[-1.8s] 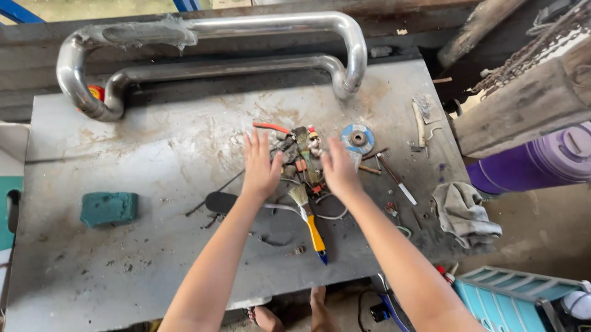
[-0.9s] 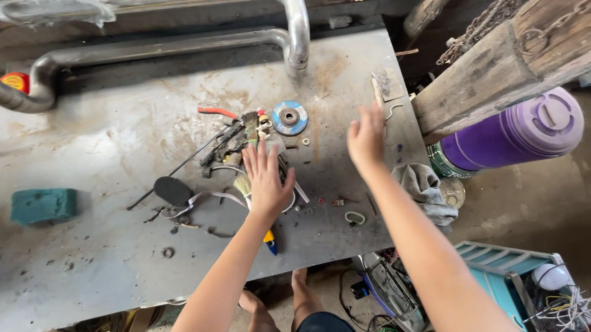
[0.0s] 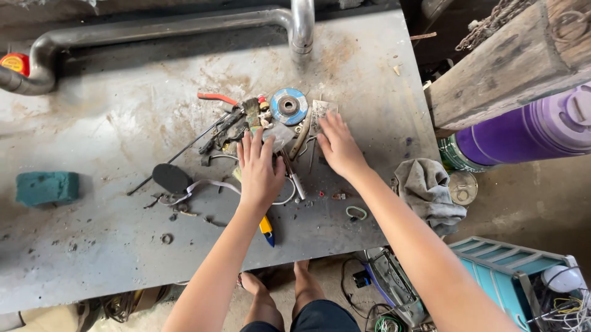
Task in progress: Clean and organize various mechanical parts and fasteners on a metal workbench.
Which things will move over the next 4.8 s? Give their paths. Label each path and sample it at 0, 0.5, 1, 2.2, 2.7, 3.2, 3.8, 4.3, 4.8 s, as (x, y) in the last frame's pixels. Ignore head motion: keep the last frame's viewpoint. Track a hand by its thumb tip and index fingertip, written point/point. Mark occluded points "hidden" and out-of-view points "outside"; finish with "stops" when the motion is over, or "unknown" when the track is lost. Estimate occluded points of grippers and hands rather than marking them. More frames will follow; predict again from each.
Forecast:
teal sponge: (47, 187) (47, 187) (47, 187) (47, 187) (47, 187) (18, 171) outside outside outside
flat grey plastic packet: (324, 113) (201, 164) stops
left hand: (278, 159)/(270, 137) (236, 187)/(217, 170) (209, 187)/(171, 185) outside outside outside outside outside outside
right hand: (320, 136)/(321, 119) (307, 168)/(322, 151) (316, 173)/(340, 160) (43, 286)/(36, 256) outside (35, 186)/(31, 159) outside outside outside

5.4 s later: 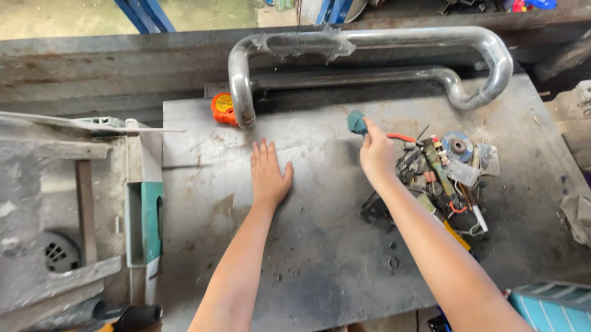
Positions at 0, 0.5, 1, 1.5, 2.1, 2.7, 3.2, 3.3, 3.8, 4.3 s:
teal sponge: (357, 123) (328, 97) (322, 103) (283, 98) (286, 204) (270, 223) (279, 234) (279, 239) (235, 323) outside
left hand: (288, 164)/(270, 142) (287, 159)/(266, 136) (286, 159)/(264, 134) (282, 160)/(259, 134) (265, 186)/(248, 159) (234, 272)/(222, 241) (209, 331)/(208, 297) outside/(202, 323) outside outside
right hand: (368, 136)/(365, 118) (340, 109)/(328, 99) (335, 111)/(323, 99) (298, 103)/(284, 93) (291, 209)/(275, 198) (290, 228)/(268, 218) (290, 233)/(281, 217) (290, 245)/(279, 225) (253, 314)/(235, 305) outside

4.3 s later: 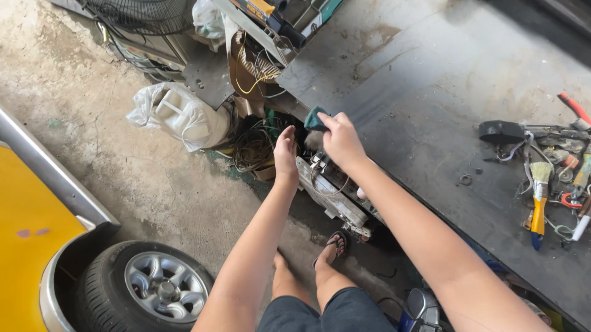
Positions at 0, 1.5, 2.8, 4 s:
teal sponge: (317, 119) (371, 144) (384, 57) (414, 15)
left hand: (286, 139)/(291, 125) (328, 159)/(327, 143) (303, 99)/(302, 100) (333, 47)/(340, 30)
right hand: (329, 130)/(320, 113) (383, 158)/(375, 141) (391, 72)/(388, 56) (414, 29)/(414, 17)

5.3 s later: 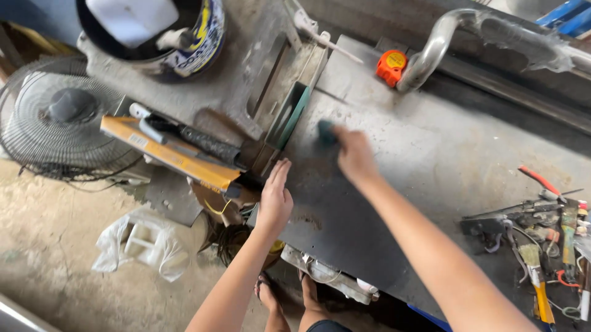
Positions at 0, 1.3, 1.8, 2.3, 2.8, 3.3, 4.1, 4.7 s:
teal sponge: (327, 134) (325, 175) (302, 191) (335, 106) (339, 58) (331, 81) (320, 147) (329, 176)
left hand: (281, 189)/(288, 161) (260, 220)/(265, 191) (268, 211)/(271, 185) (313, 156)/(310, 130) (324, 138)/(315, 118) (299, 160)/(308, 147) (265, 190)/(274, 184) (272, 190)/(282, 183)
right hand: (346, 147)/(332, 128) (339, 186)/(328, 171) (318, 204)/(306, 186) (347, 123)/(340, 101) (347, 73)/(341, 51) (336, 96)/(329, 80) (314, 167)/(312, 151) (335, 191)/(328, 176)

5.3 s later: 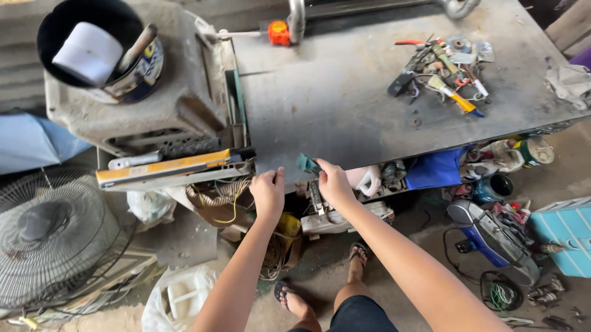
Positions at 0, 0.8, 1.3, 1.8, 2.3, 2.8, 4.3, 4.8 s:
teal sponge: (307, 164) (368, 79) (352, 85) (365, 139) (362, 187) (376, 192) (389, 132) (381, 156)
left hand: (282, 170)/(277, 182) (338, 144)/(328, 129) (339, 146)/(329, 131) (333, 149)/(328, 132) (341, 188)/(337, 177) (347, 189)/(342, 187) (372, 160)/(366, 147) (366, 173)/(360, 158)
right hand: (321, 172)/(317, 159) (382, 86)/(373, 74) (366, 91)/(353, 84) (377, 146)/(364, 139) (377, 186)/(365, 180) (391, 193)/(380, 186) (402, 134)/(390, 130) (394, 161)/(384, 155)

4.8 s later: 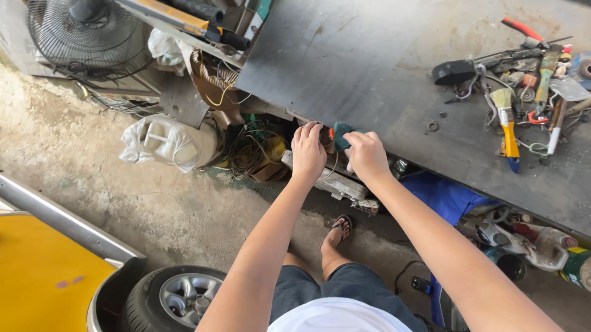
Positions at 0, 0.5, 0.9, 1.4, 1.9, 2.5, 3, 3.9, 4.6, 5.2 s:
teal sponge: (343, 136) (291, 156) (272, 157) (291, 148) (339, 143) (375, 107) (373, 54) (308, 61) (270, 78) (332, 79)
left hand: (318, 143)/(320, 125) (280, 153)/(275, 158) (262, 172)/(259, 143) (286, 155)/(275, 144) (331, 144)/(315, 140) (368, 116)/(355, 117) (267, 80)/(274, 66) (237, 109)/(237, 101) (214, 121)/(234, 110) (259, 98)/(267, 104)
right hand: (353, 149)/(347, 136) (310, 161)/(299, 150) (293, 161)/(279, 150) (308, 154)/(310, 133) (371, 165)/(374, 146) (381, 141)/(390, 120) (355, 74)/(366, 55) (308, 83)/(306, 64) (267, 97)/(267, 81) (330, 99)/(333, 81)

